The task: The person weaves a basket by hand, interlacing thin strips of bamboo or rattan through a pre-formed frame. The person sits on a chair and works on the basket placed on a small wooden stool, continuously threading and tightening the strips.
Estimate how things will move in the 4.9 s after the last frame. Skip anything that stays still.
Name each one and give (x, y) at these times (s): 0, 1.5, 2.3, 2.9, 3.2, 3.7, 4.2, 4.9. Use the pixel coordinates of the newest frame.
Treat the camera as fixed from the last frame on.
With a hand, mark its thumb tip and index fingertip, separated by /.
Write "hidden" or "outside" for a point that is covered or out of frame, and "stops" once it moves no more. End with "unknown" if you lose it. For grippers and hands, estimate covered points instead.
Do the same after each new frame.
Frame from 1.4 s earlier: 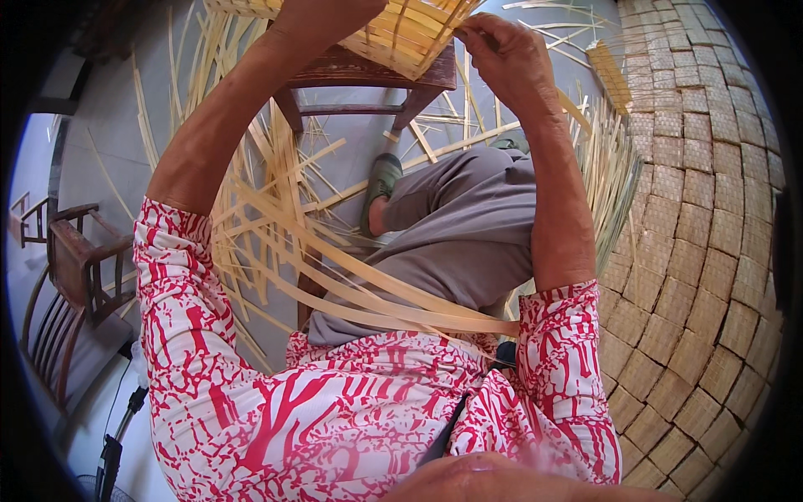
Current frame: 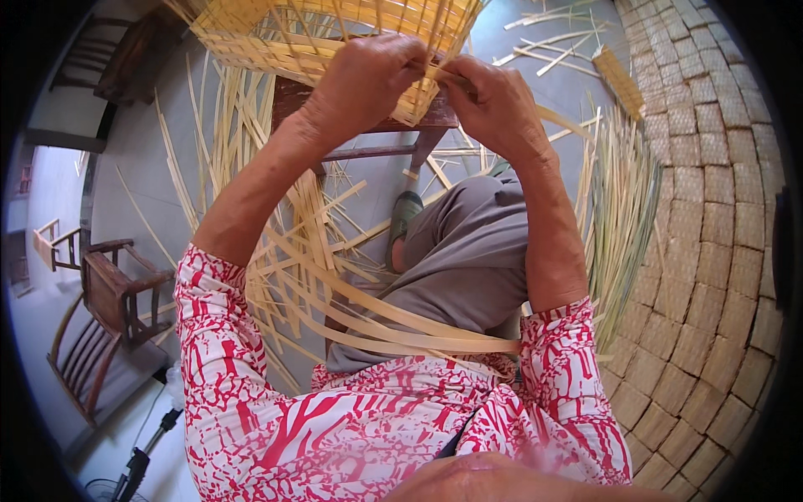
partly woven bamboo basket: (333, 35) (347, 62) (355, 14) (351, 12) (367, 9) (365, 12) (368, 15) (341, 66)
long flat bamboo weaving strip: (514, 100) hidden (473, 60) (497, 184) (507, 200) (547, 175) (494, 60) (491, 69)
left hand: (420, 68)/(418, 60) (376, 111)/(391, 80) (373, 76)/(370, 70) (368, 77)/(365, 71) (364, 79)/(363, 72) (366, 77)/(363, 71) (359, 58)/(353, 60) (273, 84)/(272, 82)
right hand: (444, 81)/(445, 74) (414, 100)/(433, 91) (476, 38)/(457, 28) (451, 27)/(433, 18) (475, 23)/(456, 22) (519, 10)/(506, 8) (538, 57)/(523, 48) (425, 69)/(427, 56)

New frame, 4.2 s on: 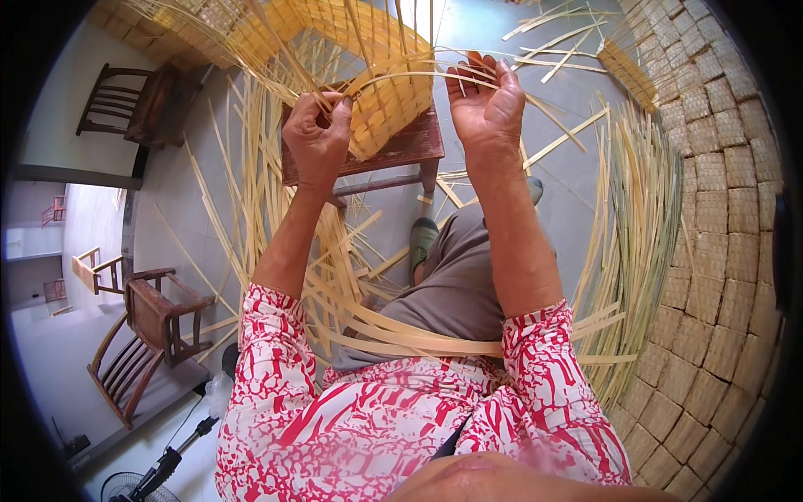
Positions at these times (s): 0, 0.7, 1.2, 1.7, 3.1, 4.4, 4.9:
partly woven bamboo basket: (345, 63) (332, 110) (326, 118) (326, 128) (336, 83) (328, 67) (332, 78)
long flat bamboo weaving strip: (464, 79) (459, 89) (468, 121) (454, 127) (386, 81) (450, 129) (429, 80)
left hand: (345, 101)/(341, 104) (281, 131)/(280, 129) (291, 157)/(290, 141) (348, 146)/(350, 132) (301, 139)/(303, 131) (320, 122)/(315, 118) (315, 120)/(312, 119)
right hand: (504, 66)/(488, 60) (401, 100)/(403, 88) (395, 114)/(392, 106) (370, 141)/(366, 133) (379, 99)/(374, 95) (407, 45)/(395, 52) (399, 56)/(392, 67)

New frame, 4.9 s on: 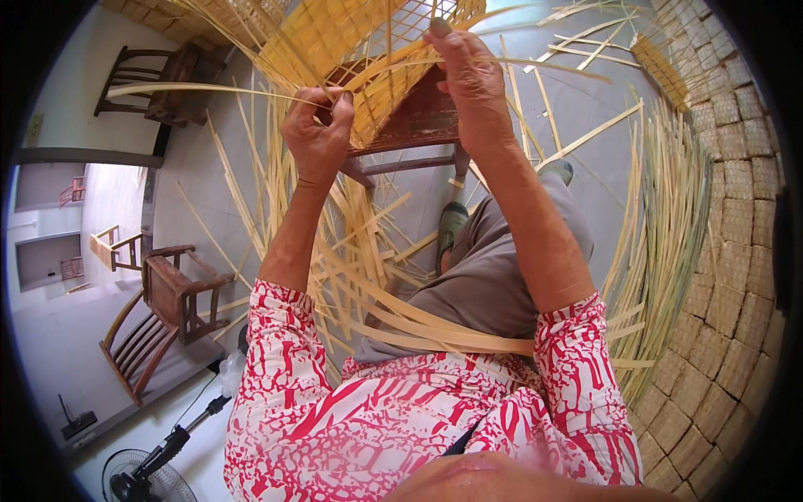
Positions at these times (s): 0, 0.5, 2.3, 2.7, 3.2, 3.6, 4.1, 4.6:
long flat bamboo weaving strip: (470, 60) (403, 60) (527, 54) (519, 18) (571, 91) (545, 183) (551, 43) (515, 38)
left hand: (344, 96)/(341, 96) (303, 112)/(302, 112) (373, 57)/(371, 50) (410, 71)/(412, 54) (429, 61)/(419, 57) (429, 61)/(419, 56) (417, 46)/(408, 48) (401, 39)/(406, 40)
right hand: (441, 32)/(431, 43) (466, 42)/(457, 52) (415, 61)/(409, 57) (496, 60)/(499, 46) (511, 18)/(489, 21) (448, 24)/(442, 15) (539, 10)/(517, 13) (480, 21)/outside

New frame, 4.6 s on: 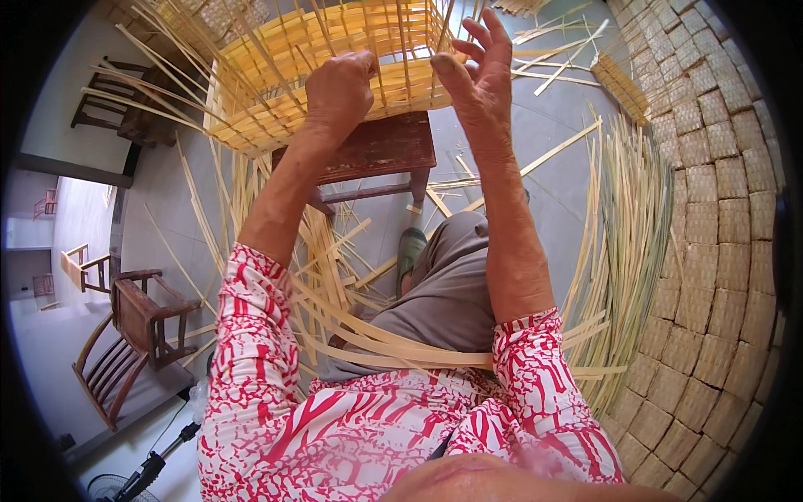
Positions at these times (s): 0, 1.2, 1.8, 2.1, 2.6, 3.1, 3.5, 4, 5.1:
partly woven bamboo basket: (333, 73) (338, 123) (354, 157) (358, 160) (320, 116) (311, 94) (307, 82) (310, 78) (325, 102)
long flat bamboo weaving strip: (470, 65) (500, 130) (374, 154) (373, 161) (354, 130) (380, 117) (469, 238) (442, 85) (378, 91)
left hand: (363, 69)/(368, 69) (368, 127)/(367, 119) (352, 164)/(354, 151) (353, 166)/(342, 143) (339, 155)/(329, 144) (331, 152)/(320, 149) (339, 146)/(326, 142) (334, 143)/(325, 140) (308, 148)/(299, 148)
right hand: (434, 53)/(472, 20) (386, 128)/(392, 123) (375, 140)/(393, 133) (370, 146)/(394, 133) (358, 123)/(377, 111) (399, 82)/(383, 82) (330, 123)/(326, 119) (406, 59)/(392, 65) (429, 75)/(418, 39)

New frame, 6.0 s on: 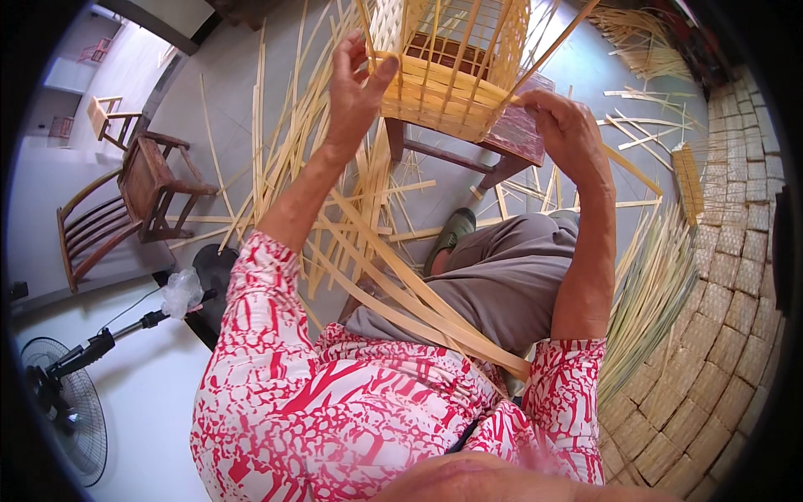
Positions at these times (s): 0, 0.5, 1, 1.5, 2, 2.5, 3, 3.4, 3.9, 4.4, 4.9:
partly woven bamboo basket: (445, 56) (449, 78) (463, 86) (463, 100) (444, 114) (500, 59) (491, 53) (494, 41) (497, 38) (495, 44) (490, 44)
long flat bamboo weaving strip: (571, 128) (582, 147) (591, 143) (588, 143) (469, 123) (574, 86) (518, 68) (547, 161) (542, 139) (522, 39) (533, 50)
left hand: (395, 64)/(365, 35) (375, 34)/(359, 16) (481, 97)/(488, 91) (475, 100)/(478, 94) (448, 125)/(455, 110) (426, 116)/(436, 105) (434, 91)/(427, 87) (453, 100)/(447, 90) (451, 98)/(443, 90) (451, 93)/(441, 87) (418, 74)/(406, 73)
right hand: (534, 107)/(521, 100) (520, 118)/(507, 113) (503, 109)/(501, 103) (502, 108)/(505, 107) (472, 119)/(492, 121) (451, 108)/(468, 106) (504, 83)/(496, 89) (533, 70)/(509, 64) (534, 55)/(515, 52) (592, 77)/(566, 76) (536, 75)/(524, 67)

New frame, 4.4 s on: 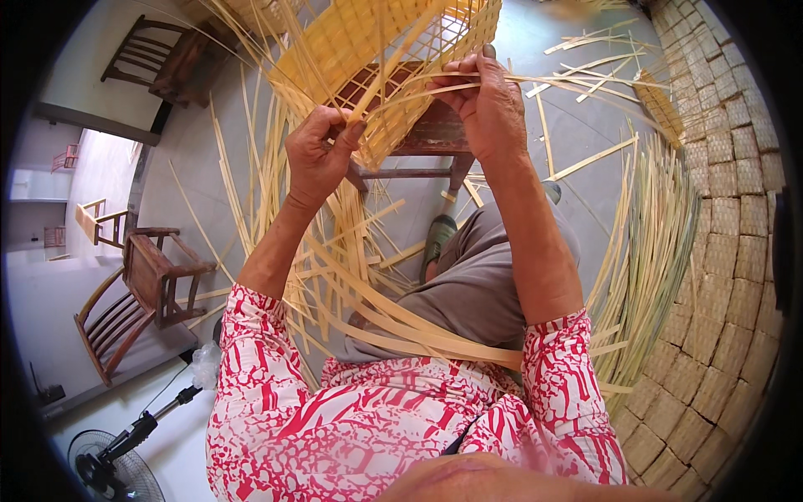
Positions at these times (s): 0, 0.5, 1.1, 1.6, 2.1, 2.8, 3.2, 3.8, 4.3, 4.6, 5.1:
partly woven bamboo basket: (383, 65) (382, 66) (382, 79) (379, 65) (393, 41) (396, 42) (393, 42) (387, 79) (387, 75) (384, 64) (385, 57)
long flat bamboo weaving strip: (408, 48) (423, 53) (419, 71) (410, 66) (470, 74) (469, 24) (470, 46) (436, 85) (448, 77) (437, 93) (442, 94)
left hand: (363, 125)/(353, 123) (332, 119)/(323, 121) (304, 116)/(301, 113) (339, 142)/(335, 123) (396, 73)/(397, 68) (400, 56)/(395, 54) (405, 55)/(403, 51) (348, 97)/(335, 90) (402, 83)/(400, 75) (400, 87)/(396, 83) (419, 80)/(413, 77)
right hand: (487, 52)/(460, 64) (430, 76)/(424, 71) (436, 63)/(431, 66) (436, 60)/(432, 64) (441, 60)/(433, 51) (440, 40)/(433, 44) (422, 40)/(423, 40) (448, 84)/(440, 88) (446, 89)/(442, 85) (426, 89)/(424, 45) (437, 60)/(439, 68)

